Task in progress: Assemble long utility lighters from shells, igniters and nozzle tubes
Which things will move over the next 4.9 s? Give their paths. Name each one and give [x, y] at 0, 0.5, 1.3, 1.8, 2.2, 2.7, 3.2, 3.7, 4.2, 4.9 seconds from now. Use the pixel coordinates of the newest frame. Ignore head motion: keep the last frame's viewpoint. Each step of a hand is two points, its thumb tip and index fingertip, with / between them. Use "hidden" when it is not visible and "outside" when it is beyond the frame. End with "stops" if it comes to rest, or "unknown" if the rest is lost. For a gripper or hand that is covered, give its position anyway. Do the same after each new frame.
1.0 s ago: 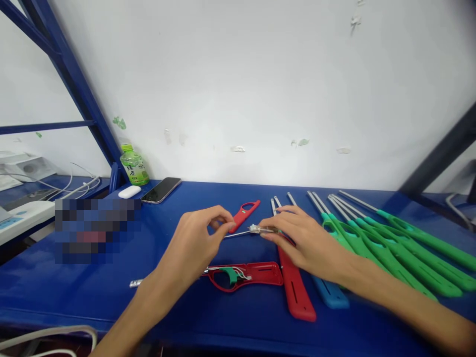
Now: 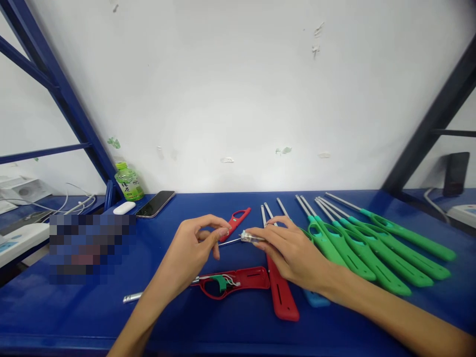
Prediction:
clear fuel tank: [256, 238] [255, 240] [253, 241] [253, 242] [253, 242] [252, 248] [264, 234] [234, 259] [235, 275] [235, 281]
small white plastic clip: [228, 231] [235, 238] [239, 238] [239, 241] [240, 241] hidden hidden hidden hidden hidden
left hand: [231, 227]/[232, 232] [239, 234]/[237, 233] [244, 237]/[240, 237] [247, 236]/[231, 240] [245, 240]/[228, 242] [248, 251]/[223, 249] [219, 251]/[225, 251] [197, 278]/[206, 269] [184, 280]/[198, 281] [194, 278]/[200, 287]
right hand: [259, 242]/[245, 235] [259, 242]/[247, 238] [258, 242]/[246, 239] [258, 244]/[246, 240] [258, 244]/[245, 238] [273, 247]/[246, 239] [262, 244]/[259, 247] [236, 277]/[239, 268] [243, 272]/[237, 277] [247, 268]/[235, 279]

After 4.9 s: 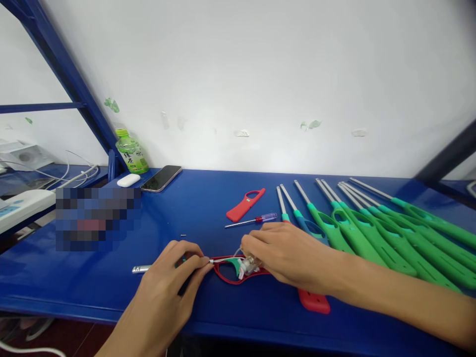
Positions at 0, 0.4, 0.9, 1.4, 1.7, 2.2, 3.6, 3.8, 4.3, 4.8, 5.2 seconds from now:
red lighter body with metal nozzle: [227, 266] [227, 265] [227, 266] [227, 264] [236, 266] [241, 263] [246, 265] stops
clear fuel tank: [251, 263] [251, 262] [252, 260] [253, 255] [258, 243] [272, 239] [265, 247] [265, 249] [265, 249] stops
left hand: [208, 258]/[213, 267] [206, 259]/[213, 268] [205, 260]/[213, 268] [209, 260]/[218, 255] [233, 246]/[244, 239] [238, 246]/[249, 245] [243, 251]/[252, 254] [244, 251]/[253, 254] [245, 252]/[255, 255] [245, 255]/[255, 257] [244, 255]/[256, 259]
right hand: [264, 251]/[252, 262] [258, 248]/[247, 259] [259, 243]/[247, 255] [261, 247]/[252, 256] [256, 244]/[264, 252] [269, 244]/[271, 250] [263, 251]/[266, 259] [263, 251]/[265, 258] [264, 253]/[266, 259] stops

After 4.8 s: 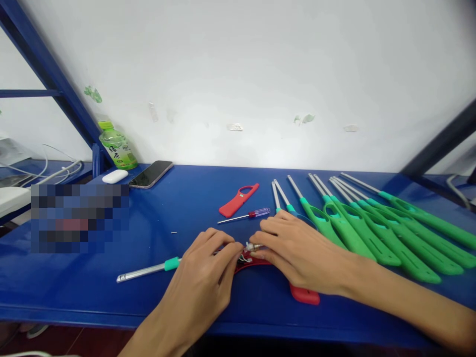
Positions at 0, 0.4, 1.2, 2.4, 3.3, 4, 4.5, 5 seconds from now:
red lighter body with metal nozzle: [239, 262] [239, 262] [224, 256] stops
left hand: [237, 251]/[248, 253] [236, 251]/[248, 255] [208, 246]/[225, 232] [189, 262]/[207, 258] [184, 264]/[206, 260] [176, 265]/[211, 251] [182, 267]/[216, 253] [185, 268]/[219, 253]
right hand: [255, 248]/[256, 254] [256, 251]/[257, 256] [256, 247]/[251, 246] [256, 252]/[247, 245] [255, 242]/[248, 242] [256, 242]/[246, 240] [258, 246]/[245, 247] [265, 248]/[243, 253]

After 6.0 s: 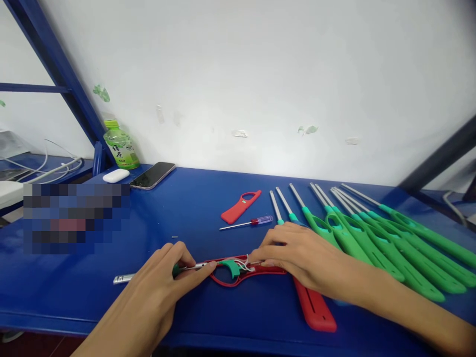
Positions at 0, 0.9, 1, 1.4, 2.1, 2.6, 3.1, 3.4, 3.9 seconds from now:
red shell cover: [240, 207] [240, 207] [240, 207] [240, 207] [222, 205] [221, 200] [244, 222] [247, 256] [246, 265]
left hand: [180, 274]/[219, 263] [174, 273]/[209, 262] [181, 272]/[203, 264] [179, 269]/[186, 256] [183, 267]/[191, 257] [182, 263]/[190, 257] [176, 259]/[180, 226] [195, 268]/[209, 249] [194, 264]/[210, 261]
right hand: [269, 255]/[248, 262] [262, 260]/[256, 264] [261, 261]/[258, 265] [268, 215]/[255, 217] [220, 201]/[220, 192] [219, 204]/[221, 196] [250, 233]/[247, 222] [254, 265]/[248, 255] [251, 277]/[241, 260]

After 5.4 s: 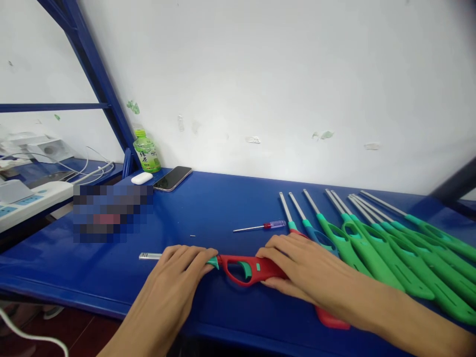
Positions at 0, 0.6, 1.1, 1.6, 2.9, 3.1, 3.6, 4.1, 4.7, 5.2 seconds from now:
red lighter body with metal nozzle: [237, 268] [236, 279] [240, 286] [230, 261] [232, 278] [232, 276] [230, 261] stops
red shell cover: [260, 269] [263, 282] [267, 286] [256, 261] [253, 278] [254, 280] hidden hidden hidden hidden
small screwdriver: [262, 227] [262, 227] [262, 227] [262, 227] [262, 227] [262, 227] [262, 227] [266, 229] [280, 210] [298, 204]
tiny screw: [193, 235] [193, 235] [193, 235] [193, 235] [193, 235] [193, 235] hidden hidden hidden [250, 206]
left hand: [208, 263]/[218, 255] [195, 275]/[221, 262] [200, 279]/[229, 267] [201, 264]/[214, 249] [230, 284]/[231, 262] [232, 279]/[232, 260] [213, 257]/[218, 239] [189, 229]/[192, 235] [233, 200]/[242, 202] [252, 189]/[246, 193]
right hand: [263, 280]/[260, 260] [272, 297]/[248, 272] [272, 303]/[249, 281] [269, 266]/[254, 249] [267, 281]/[251, 268] [264, 285]/[252, 269] [278, 245]/[264, 245] [276, 235]/[269, 229] [297, 211]/[286, 206] [330, 200]/[322, 200]

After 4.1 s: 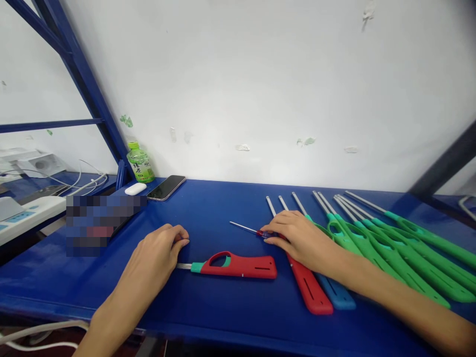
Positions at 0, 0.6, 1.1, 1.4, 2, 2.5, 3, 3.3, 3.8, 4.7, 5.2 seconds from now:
small screwdriver: [256, 232] [266, 213] [278, 208] [280, 206] [282, 202] [282, 203] [283, 205] [286, 205] [292, 205] [301, 232] [290, 240]
tiny screw: hidden hidden [236, 211] [243, 206] [248, 201] [246, 199] [245, 199] [248, 202] [259, 212] hidden hidden
left hand: [183, 236]/[186, 242] [222, 206]/[231, 208] [238, 196]/[233, 199] [244, 196]/[238, 200] [249, 199]/[242, 201] [248, 197]/[241, 199] [248, 196]/[240, 198] [250, 200]/[245, 204] [262, 215]/[257, 212] [280, 254]/[291, 230] [270, 261]/[280, 261]
right hand: [266, 237]/[260, 233] [282, 214]/[272, 209] [305, 203]/[299, 203] [304, 205]/[299, 201] [307, 201]/[300, 199] [309, 207]/[299, 203] [320, 215]/[304, 206] [319, 211]/[304, 206] [316, 205]/[320, 190] [306, 219]/[302, 203] [289, 233]/[281, 220]

